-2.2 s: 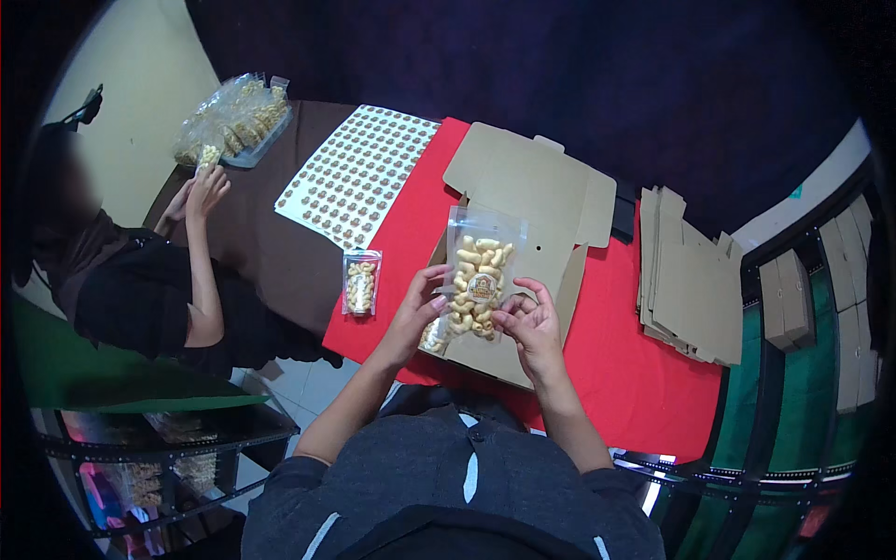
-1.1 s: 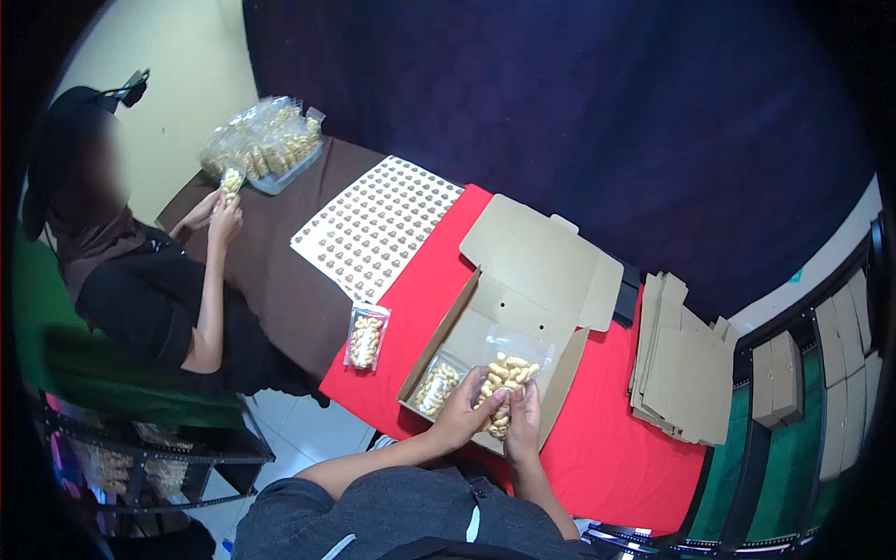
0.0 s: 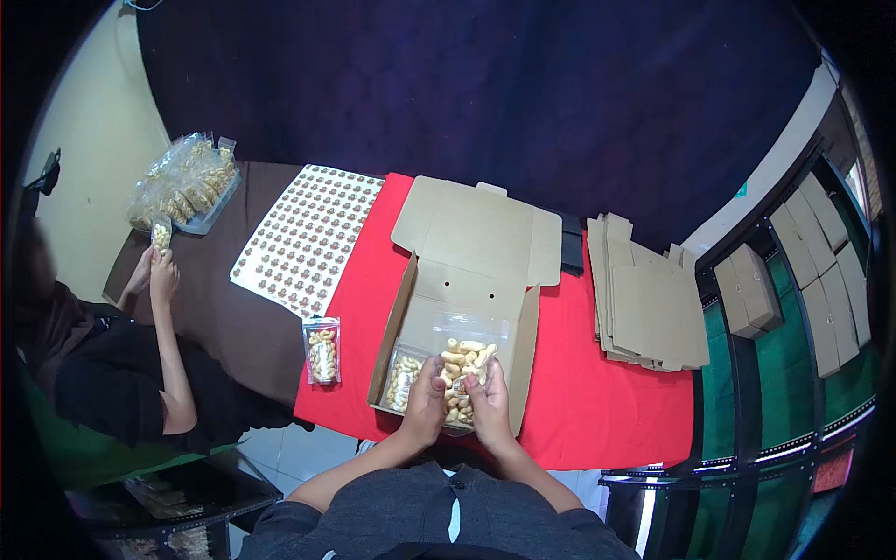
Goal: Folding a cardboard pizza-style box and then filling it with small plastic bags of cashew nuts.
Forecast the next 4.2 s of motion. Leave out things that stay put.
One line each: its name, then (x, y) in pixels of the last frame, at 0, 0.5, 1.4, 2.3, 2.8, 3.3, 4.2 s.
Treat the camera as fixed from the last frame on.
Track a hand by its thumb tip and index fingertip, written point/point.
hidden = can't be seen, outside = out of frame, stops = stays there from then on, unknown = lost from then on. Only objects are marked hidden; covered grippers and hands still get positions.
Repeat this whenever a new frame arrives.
clear zip bag of cashews: (465, 370) (461, 370) (473, 368) (480, 390) (466, 412) (484, 364) (489, 375)
left hand: (438, 376)/(448, 360) (433, 370)/(454, 359) (461, 377)/(461, 356) (474, 387)/(472, 383) (448, 384)/(462, 377) (474, 394)/(442, 333) (474, 402)/(435, 333)
right hand: (470, 374)/(471, 354) (456, 379)/(466, 350) (484, 377)/(476, 353) (493, 387)/(487, 383) (500, 391)/(481, 388) (490, 376)/(491, 351) (479, 377)/(512, 340)

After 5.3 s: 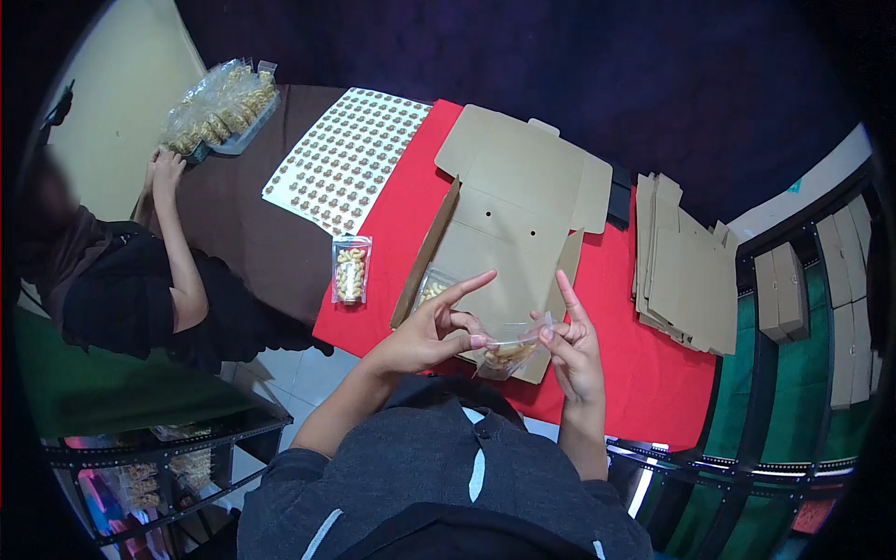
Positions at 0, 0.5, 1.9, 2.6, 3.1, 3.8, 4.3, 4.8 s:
clear zip bag of cashews: (510, 349) (522, 306) (480, 348) (503, 304) (519, 314) (479, 346) (502, 308) (496, 301)
left hand: (487, 343)/(488, 277) (501, 336)/(477, 248) (472, 324)/(440, 243) (478, 306)/(415, 233) (489, 318)/(431, 242) (470, 320)/(453, 254) (460, 304)/(450, 247) (489, 332)/(467, 255)
right hand: (541, 330)/(561, 278) (538, 315)/(572, 283) (526, 346)/(556, 294) (538, 313)/(572, 272) (501, 315)/(557, 267) (515, 329)/(550, 273) (543, 310)/(582, 279) (504, 312)/(547, 269)

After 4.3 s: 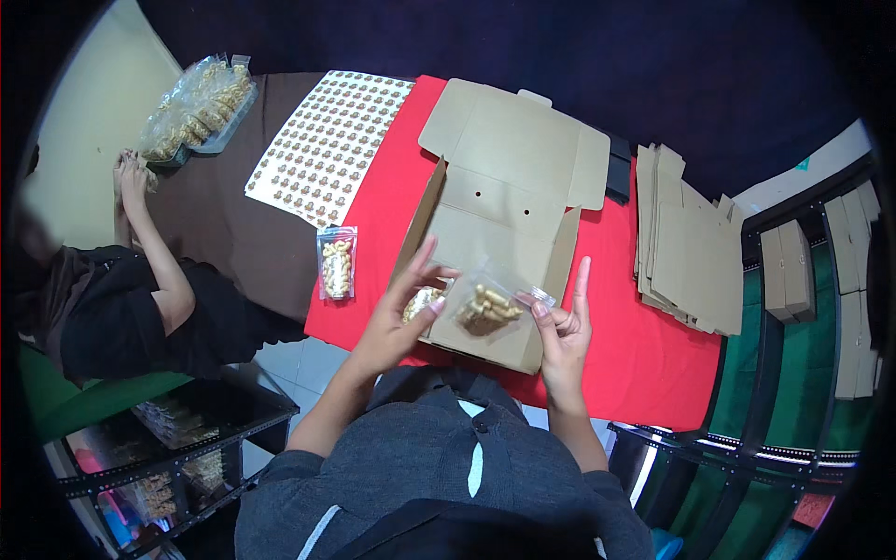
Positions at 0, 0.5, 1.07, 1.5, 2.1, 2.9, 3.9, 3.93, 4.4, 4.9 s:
clear zip bag of cashews: (490, 304) (481, 299) (470, 317) (467, 342) (487, 306) (487, 288) (460, 304) (460, 305) (470, 304) (447, 301)
left hand: (442, 305)/(430, 242) (475, 332)/(448, 251) (459, 326)/(446, 261) (450, 329)/(447, 262) (473, 334)/(470, 288) (444, 324)/(448, 297) (438, 325)/(428, 300) (437, 326)/(428, 301) (438, 320)/(424, 293) (426, 316)/(417, 286)
right hand: (534, 306)/(578, 268) (491, 310)/(537, 261) (480, 316)/(535, 259) (495, 314)/(539, 261) (530, 284)/(545, 257) (493, 297)/(500, 289) (463, 313)/(469, 306) (463, 313)/(468, 306) (466, 303)/(481, 299) (441, 304)/(454, 310)

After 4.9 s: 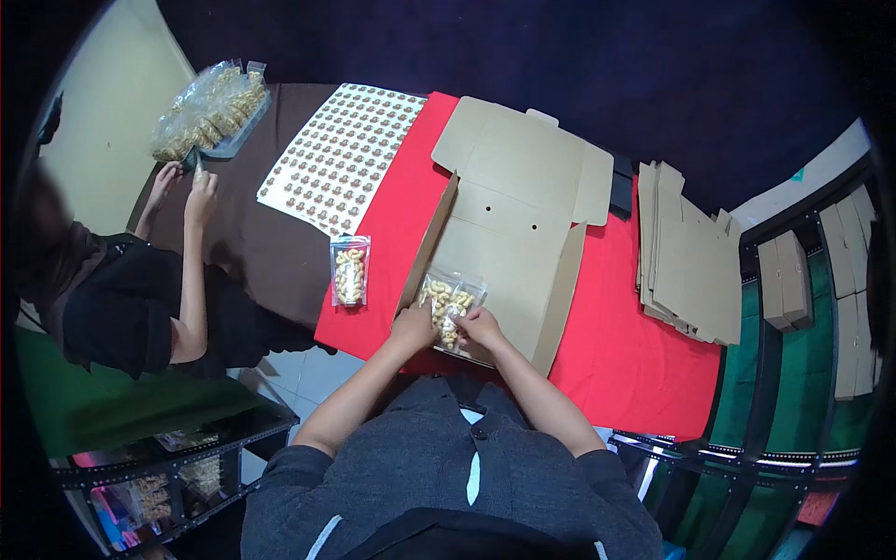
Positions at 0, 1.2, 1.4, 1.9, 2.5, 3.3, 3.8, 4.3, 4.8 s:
clear zip bag of cashews: (350, 272) (350, 272) (350, 270) (366, 272) (386, 255) (443, 268) (453, 278) (458, 282) (452, 295)
left hand: (436, 327)/(427, 297) (349, 285)/(356, 277) (342, 289)/(340, 276) (351, 285)/(355, 280) (366, 275)/(365, 245) (433, 275)/(430, 250) (444, 286)/(438, 261) (425, 286)/(438, 276) (428, 304)/(434, 279)
right hand: (451, 316)/(463, 321) (390, 294)/(395, 288) (358, 294)/(361, 285) (368, 290)/(371, 288) (401, 252)/(398, 251) (446, 273)/(446, 258) (464, 287)/(457, 270) (454, 292)/(459, 273) (446, 305)/(454, 280)

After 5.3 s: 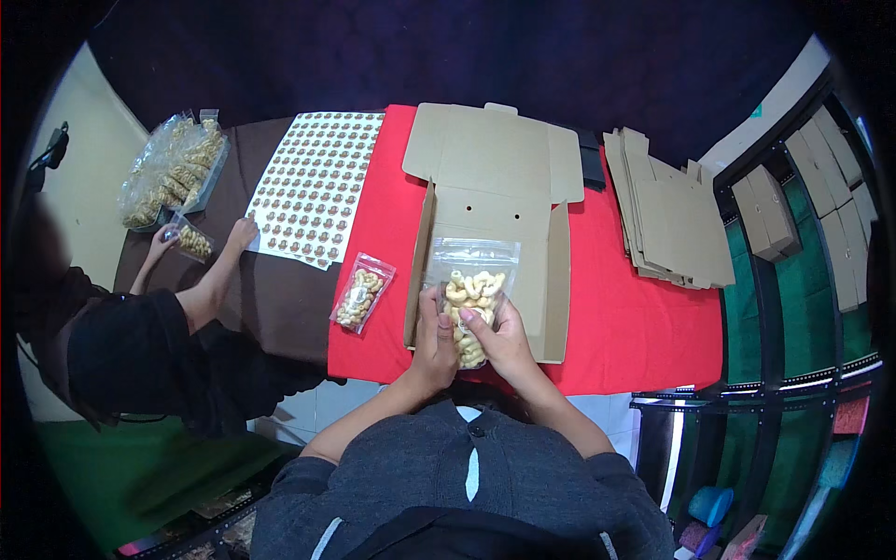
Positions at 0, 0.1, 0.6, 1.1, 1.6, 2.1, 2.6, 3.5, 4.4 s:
clear zip bag of cashews: (472, 300) (471, 298) (470, 295) (468, 293) (466, 294) (468, 296) (471, 296) (471, 303) (489, 321)
left hand: (441, 316)/(450, 288) (438, 313)/(450, 287) (435, 307)/(448, 286) (432, 307)/(446, 284) (428, 307)/(446, 286) (434, 309)/(443, 286) (437, 307)/(449, 285) (433, 311)/(450, 288) (466, 320)/(474, 299)
right hand: (462, 314)/(466, 285) (459, 320)/(465, 285) (466, 319)/(468, 283) (461, 322)/(467, 281) (462, 325)/(462, 286) (461, 325)/(466, 277) (460, 332)/(468, 279) (461, 339)/(467, 286) (530, 281)/(515, 282)

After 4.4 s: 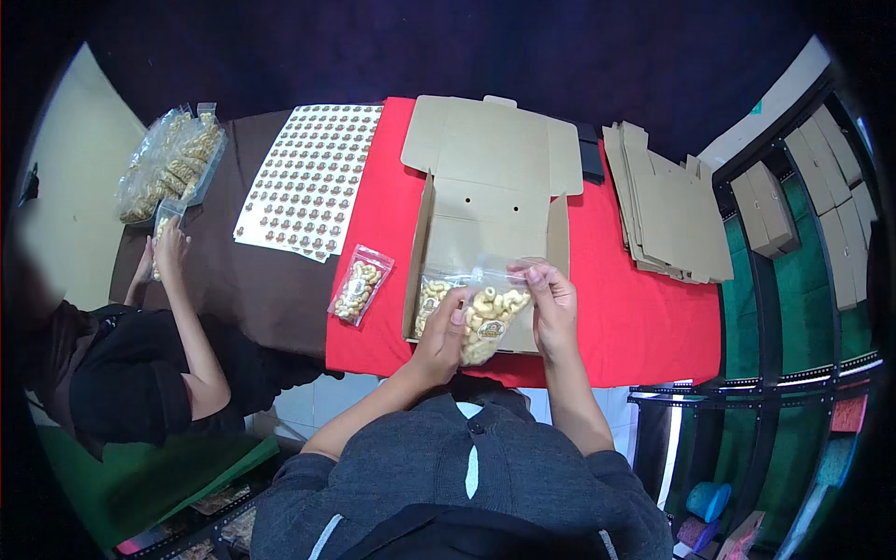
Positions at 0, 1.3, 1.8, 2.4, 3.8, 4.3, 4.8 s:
clear zip bag of cashews: (489, 312) (485, 319) (519, 280) (491, 311) (503, 282) (484, 305) (474, 296)
left hand: (466, 311)/(474, 290) (463, 303)/(428, 246) (461, 301)/(458, 250) (485, 320)/(434, 247) (456, 307)/(444, 258) (476, 323)/(457, 267) (476, 320)/(459, 266)
right hand: (530, 272)/(515, 273) (510, 292)/(507, 294) (555, 266)/(538, 270) (487, 301)/(497, 285) (525, 285)/(509, 275) (492, 304)/(488, 291) (490, 314)/(515, 275)

